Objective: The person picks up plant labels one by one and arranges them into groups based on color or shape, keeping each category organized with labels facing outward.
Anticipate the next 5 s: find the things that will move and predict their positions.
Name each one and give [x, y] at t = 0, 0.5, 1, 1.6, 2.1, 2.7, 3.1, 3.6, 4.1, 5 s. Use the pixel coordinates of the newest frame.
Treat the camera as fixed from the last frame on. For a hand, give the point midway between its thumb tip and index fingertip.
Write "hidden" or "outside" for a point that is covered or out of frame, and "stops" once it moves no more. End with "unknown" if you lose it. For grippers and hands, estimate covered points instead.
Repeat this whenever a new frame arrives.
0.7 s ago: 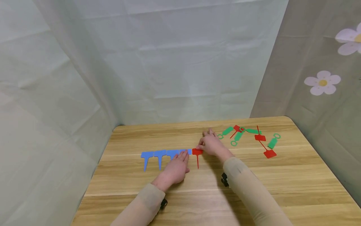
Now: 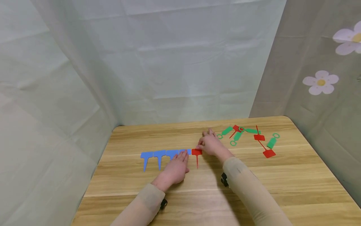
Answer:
right hand: [192, 148] [193, 148] [194, 147] [198, 149] [217, 153] [231, 156] [233, 158] [240, 159] [262, 153] [265, 158]

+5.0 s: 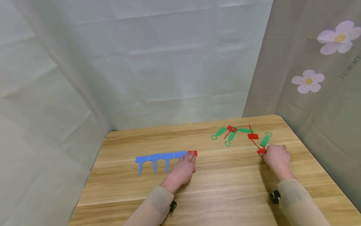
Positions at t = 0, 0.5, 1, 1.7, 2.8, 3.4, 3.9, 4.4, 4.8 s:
red T-shaped plant label: [261, 151] [261, 151] [260, 151] [260, 150] [260, 151] [254, 151] [247, 147] [236, 152] [229, 146]
right hand: [259, 157] [259, 156] [260, 156] [260, 155] [260, 156] [252, 154] [244, 149] [235, 153] [229, 149]

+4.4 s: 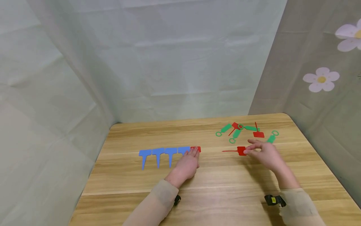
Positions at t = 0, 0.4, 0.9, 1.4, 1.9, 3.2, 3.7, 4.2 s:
red T-shaped plant label: [240, 151] [233, 145] [227, 140] [220, 145] [217, 144] [209, 148] stops
right hand: [239, 152] [233, 147] [226, 140] [219, 144] [215, 141] [205, 144] stops

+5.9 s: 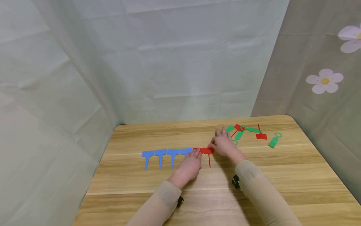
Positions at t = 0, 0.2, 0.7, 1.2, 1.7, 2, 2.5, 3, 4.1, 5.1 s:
left hand: [195, 160] [195, 160] [195, 159] [195, 158] [197, 159] [199, 160] [195, 159] [201, 159] [205, 160] [205, 160]
right hand: [204, 146] [204, 146] [204, 143] [205, 144] [206, 143] [209, 144] [214, 144] [216, 143] [226, 143] [236, 141]

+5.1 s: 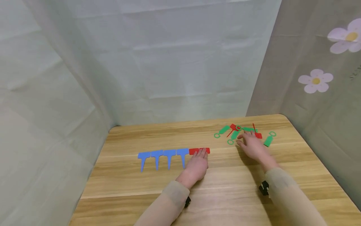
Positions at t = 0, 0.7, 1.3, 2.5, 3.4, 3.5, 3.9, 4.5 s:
green ring-top plant tag: [248, 129] [255, 130] [259, 131] stops
right hand: [232, 140] [234, 135] [232, 130] stops

